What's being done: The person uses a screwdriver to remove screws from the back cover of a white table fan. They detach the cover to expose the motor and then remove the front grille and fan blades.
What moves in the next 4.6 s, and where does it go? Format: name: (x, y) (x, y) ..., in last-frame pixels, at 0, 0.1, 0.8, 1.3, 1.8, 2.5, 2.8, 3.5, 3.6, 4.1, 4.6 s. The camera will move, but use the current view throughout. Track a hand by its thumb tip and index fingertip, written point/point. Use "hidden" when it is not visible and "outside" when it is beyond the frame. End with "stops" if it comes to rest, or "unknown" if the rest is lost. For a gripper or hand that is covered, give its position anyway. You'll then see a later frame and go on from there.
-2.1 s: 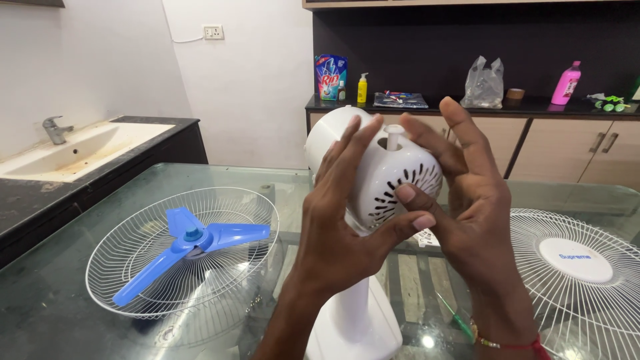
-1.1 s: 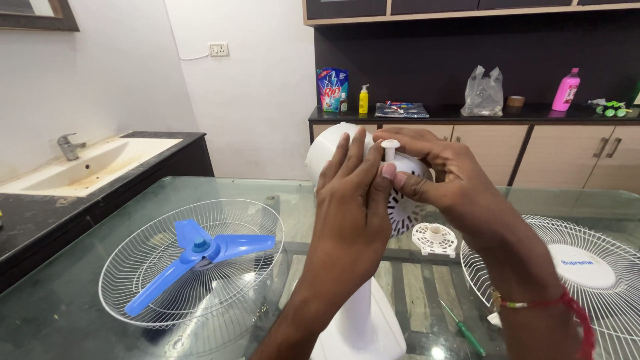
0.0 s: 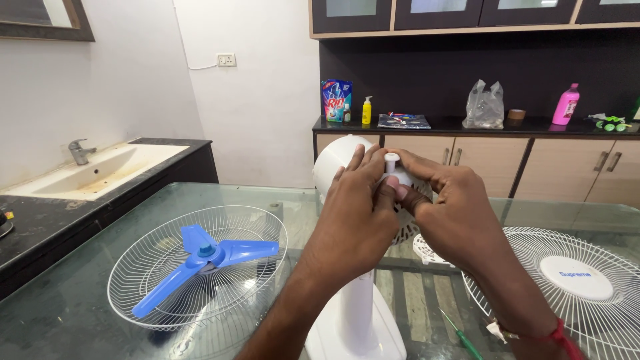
white table fan body with vented motor housing: (370, 195) (370, 198) (371, 196) (368, 198) (371, 199) (371, 198) (371, 204) stops
left hand: (390, 181)/(394, 166) (389, 182)/(387, 156) (400, 187)/(384, 155) (392, 192)/(382, 161) (413, 209)/(382, 160) (403, 196)/(378, 156) (398, 159)/(392, 168) (419, 193)/(387, 151) (418, 194)/(390, 150) (412, 204)/(391, 155) (403, 206)/(387, 152)
right hand: (396, 187)/(397, 154) (397, 191)/(398, 154) (398, 190)/(382, 156) (400, 192)/(397, 154) (399, 199)/(384, 155) (403, 194)/(398, 152) (399, 188)/(381, 158) (411, 186)/(389, 150) (413, 184)/(393, 151) (405, 185)/(395, 160) (402, 187)/(402, 161)

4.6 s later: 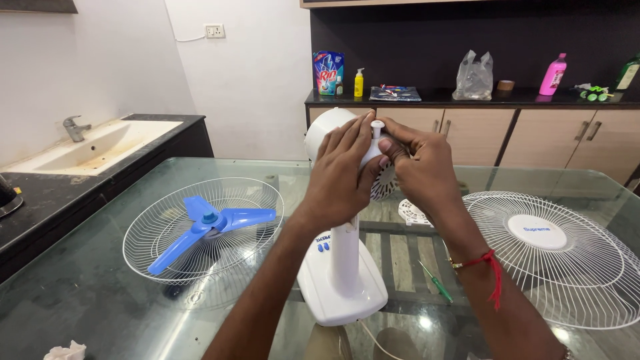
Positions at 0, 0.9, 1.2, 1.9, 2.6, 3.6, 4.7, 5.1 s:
left hand: (382, 158)/(368, 111) (386, 189)/(370, 121) (393, 178)/(367, 119) (389, 182)/(363, 122) (387, 193)/(360, 122) (387, 187)/(358, 124) (375, 178)/(367, 124) (376, 182)/(361, 121)
right hand: (382, 143)/(383, 120) (385, 137)/(377, 117) (387, 145)/(379, 117) (379, 153)/(364, 123) (370, 138)/(367, 102) (382, 149)/(369, 116) (374, 144)/(370, 122) (376, 143)/(367, 118)

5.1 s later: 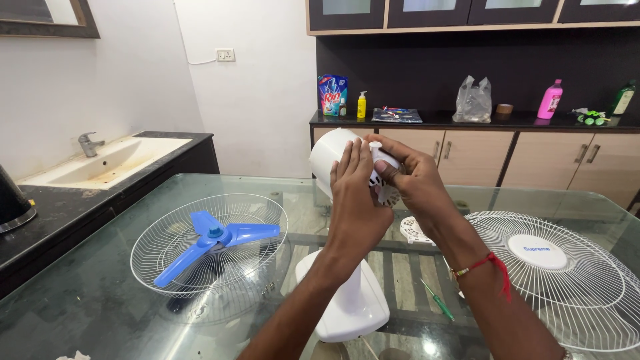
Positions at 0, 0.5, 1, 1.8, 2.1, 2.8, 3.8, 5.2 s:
left hand: (375, 197)/(361, 141) (377, 199)/(363, 139) (374, 202)/(363, 139) (376, 201)/(362, 137) (378, 206)/(361, 139) (371, 199)/(366, 138) (390, 159)/(370, 149) (386, 158)/(374, 133)
right hand: (375, 161)/(367, 139) (375, 162)/(371, 139) (375, 162)/(370, 139) (374, 162)/(374, 138) (375, 163)/(368, 140) (375, 163)/(374, 142) (393, 158)/(380, 146) (393, 158)/(387, 137)

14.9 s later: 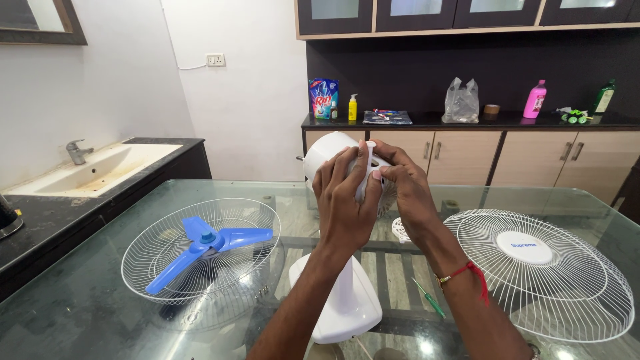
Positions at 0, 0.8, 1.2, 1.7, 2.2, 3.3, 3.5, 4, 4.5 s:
left hand: (373, 176)/(363, 145) (379, 178)/(333, 116) (377, 172)/(331, 101) (376, 170)/(334, 110) (374, 169)/(359, 137) (372, 171)/(357, 136) (371, 171)/(356, 137) (370, 172)/(356, 136) (366, 176)/(351, 132)
right hand: (385, 169)/(369, 148) (372, 146)/(355, 147) (371, 153)/(355, 147) (371, 150)/(356, 150) (364, 149)/(363, 148) (367, 149)/(363, 154) (363, 150)/(360, 152) (368, 148)/(351, 151) (373, 148)/(352, 147)

